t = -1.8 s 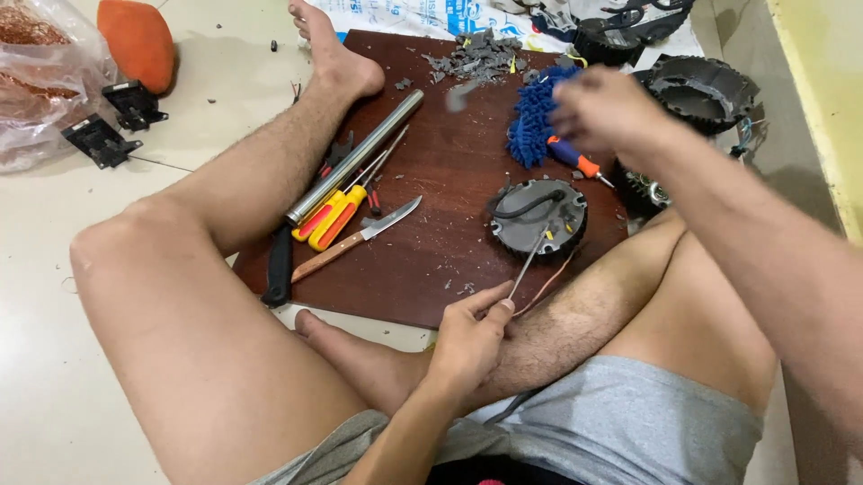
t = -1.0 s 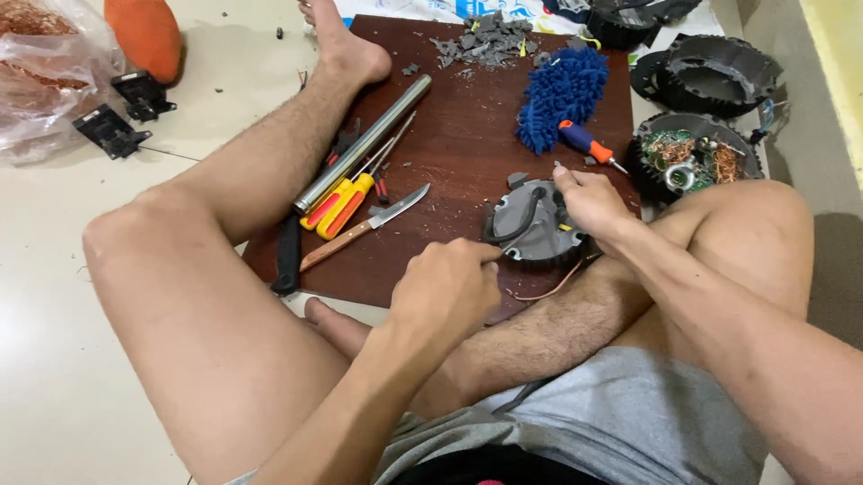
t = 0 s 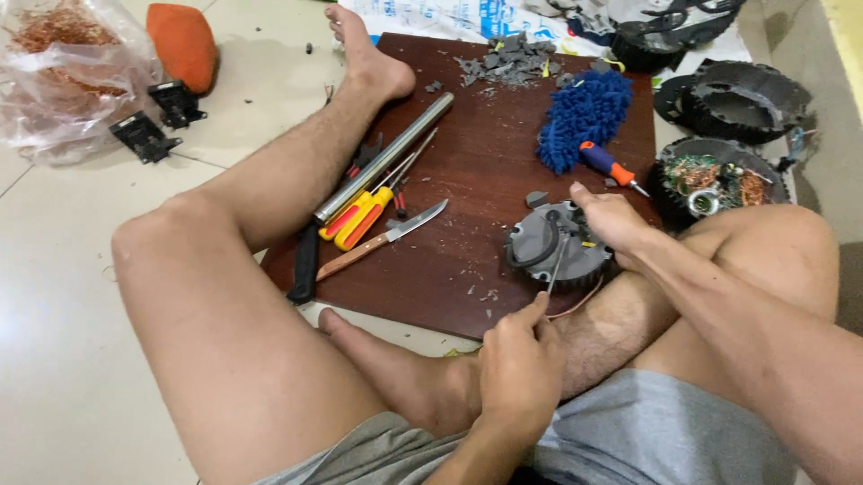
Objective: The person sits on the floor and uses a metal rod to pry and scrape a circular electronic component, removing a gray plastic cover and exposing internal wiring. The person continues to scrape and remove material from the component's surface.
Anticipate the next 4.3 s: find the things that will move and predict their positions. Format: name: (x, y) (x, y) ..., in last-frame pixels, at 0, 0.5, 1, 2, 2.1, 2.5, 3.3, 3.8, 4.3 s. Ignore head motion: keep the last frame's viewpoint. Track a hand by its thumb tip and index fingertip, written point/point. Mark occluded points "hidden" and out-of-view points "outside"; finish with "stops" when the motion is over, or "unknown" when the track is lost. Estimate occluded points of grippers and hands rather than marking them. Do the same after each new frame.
thin metal rod tool: (552, 283) (555, 270) (552, 273) (549, 272) (547, 274) (535, 277) (539, 275) (541, 273) (556, 269)
left hand: (542, 331)/(544, 303) (545, 311)/(552, 289) (543, 311)/(548, 287) (523, 319)/(534, 292) (522, 318)/(532, 292) (513, 299)/(530, 282) (546, 308)/(548, 308) (513, 289)/(525, 294) (536, 287)/(546, 282)
right hand: (578, 189)/(573, 207) (585, 195)/(579, 228) (570, 196)/(584, 187) (580, 162)/(592, 177) (607, 141)/(623, 149) (584, 181)/(588, 207) (565, 189)/(571, 206) (575, 184)/(575, 214) (594, 188)/(585, 215)

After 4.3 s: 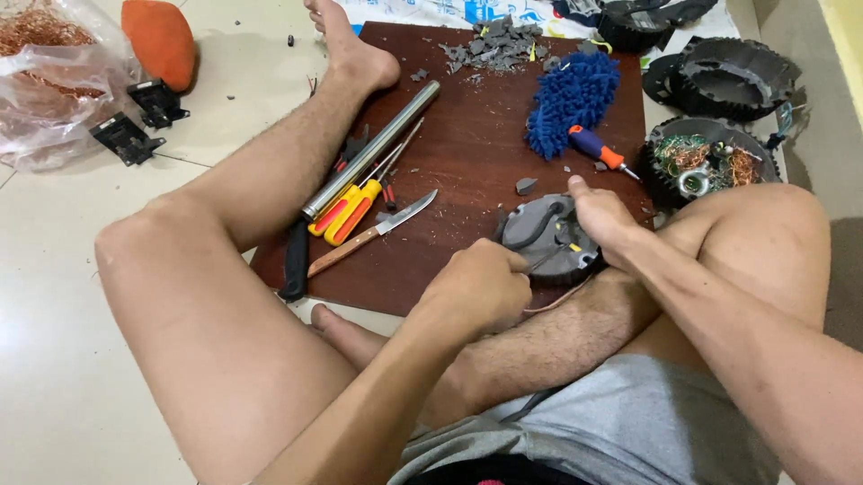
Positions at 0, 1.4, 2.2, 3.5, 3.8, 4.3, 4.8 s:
thin metal rod tool: (537, 265) (548, 254) (499, 268) (489, 272) (532, 274) stops
round gray and black electronic component: (552, 238) (551, 224) (550, 221) (551, 218) (551, 223) (547, 217) (545, 215)
left hand: (516, 285)/(528, 278) (540, 269)/(550, 254) (499, 304)/(495, 273) (485, 308)/(483, 280) (508, 300)/(524, 287) (495, 286)/(511, 285) (503, 289)/(515, 284)
right hand: (575, 182)/(568, 210) (597, 179)/(603, 201) (565, 225)/(581, 198) (582, 147)/(589, 166) (551, 164)/(583, 180) (555, 171)/(561, 181) (555, 166)/(560, 175)

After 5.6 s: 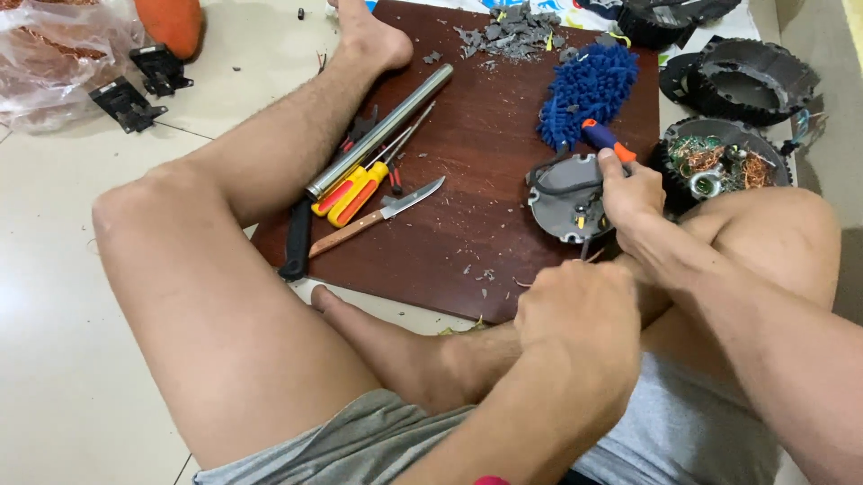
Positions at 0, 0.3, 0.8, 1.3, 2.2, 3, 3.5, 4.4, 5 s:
thin metal rod tool: (584, 252) (570, 253) (587, 215) (581, 243) (545, 248) (544, 255) (553, 255) (568, 256) hidden
round gray and black electronic component: (573, 198) (577, 192) (573, 193) (589, 189) (573, 197) (569, 197) (573, 195) (563, 204) (560, 210)
left hand: (599, 313)/(599, 322) (563, 302)/(551, 289) (582, 262)/(578, 275) (588, 293)/(561, 275) (521, 264)/(538, 267) (514, 280)/(534, 283) (566, 261)/(566, 270) (551, 282)/(547, 286) (512, 277)/(516, 287)
right hand: (608, 156)/(612, 168) (608, 147)/(621, 161) (601, 152)/(608, 162) (624, 145)/(636, 163) (603, 150)/(614, 164) (597, 151)/(605, 166) (603, 155)/(610, 167) (578, 152)/(583, 164) (574, 157)/(576, 170)

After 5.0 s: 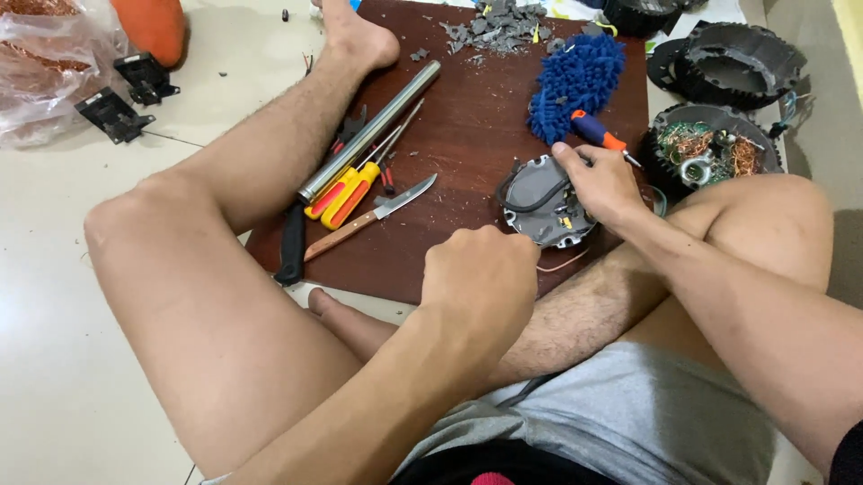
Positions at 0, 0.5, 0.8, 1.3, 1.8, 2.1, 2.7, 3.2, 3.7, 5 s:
thin metal rod tool: hidden hidden hidden (568, 253) (552, 256) (546, 253) (536, 253) (532, 252) (540, 252) (531, 256)
round gray and black electronic component: (549, 202) (552, 204) (553, 201) (555, 208) (562, 197) (559, 189) (560, 191) (553, 187) (558, 187) (559, 198)
left hand: (500, 271)/(505, 280) (509, 276)/(518, 283) (518, 300)/(526, 303) (566, 304)/(562, 309) (521, 306)/(537, 268) (530, 302)/(532, 267) (511, 299)/(521, 269) (504, 300)/(515, 272) (512, 300)/(523, 272) (503, 287)/(511, 278)
right hand: (559, 149)/(563, 161) (559, 150)/(565, 164) (554, 151)/(564, 165) (564, 154)/(561, 170) (569, 146)/(581, 158) (575, 138)/(587, 153) (580, 138)/(586, 160) (548, 215)/(573, 183) (576, 196)/(588, 189) (571, 145)/(579, 154)

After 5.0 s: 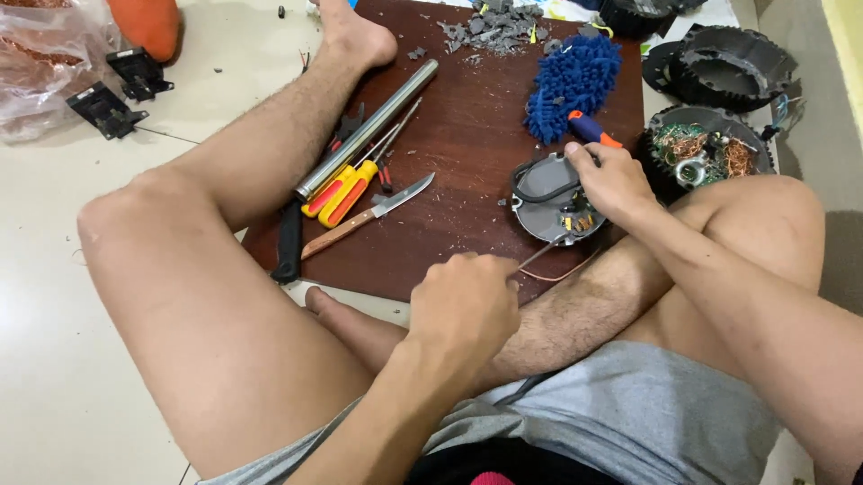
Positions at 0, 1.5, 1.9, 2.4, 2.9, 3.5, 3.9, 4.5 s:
thin metal rod tool: (531, 259) hidden (551, 248) (544, 251) (543, 231) (578, 249) (554, 235) hidden
left hand: (504, 290)/(511, 280) (573, 276)/(576, 268) (540, 283)/(542, 260) (523, 265)/(536, 257) (524, 239)/(533, 244) (579, 294)/(579, 283) (540, 254)/(547, 255) (545, 238)/(542, 249)
right hand: (569, 148)/(577, 157) (553, 163)/(554, 171) (568, 151)/(568, 164) (571, 147)/(573, 171) (560, 158)/(564, 179) (598, 148)/(591, 179) (607, 151)/(606, 182) (586, 155)/(576, 185)

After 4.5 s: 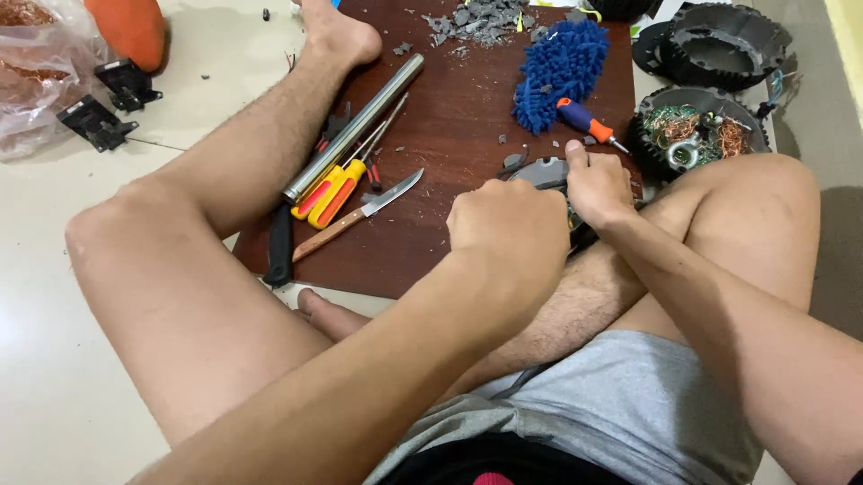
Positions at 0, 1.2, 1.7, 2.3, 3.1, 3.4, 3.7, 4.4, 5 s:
thin metal rod tool: hidden (550, 253) (560, 248) (551, 235) (539, 218) (526, 236) (484, 252) (520, 240) (526, 259)
left hand: (526, 235)/(525, 245) (544, 285)/(544, 265) (551, 284)/(552, 271) (512, 265)/(516, 258) (505, 247)/(513, 243) (507, 268)/(518, 247) (471, 280)/(475, 261) (489, 267)/(500, 266) (506, 286)/(517, 278)
right hand: (573, 145)/(566, 177) (569, 145)/(582, 164) (582, 143)/(584, 170) (577, 148)/(574, 176) (581, 141)/(580, 155) (582, 145)/(584, 162) (579, 128)/(582, 150) (555, 148)/(551, 152) (577, 145)/(581, 145)

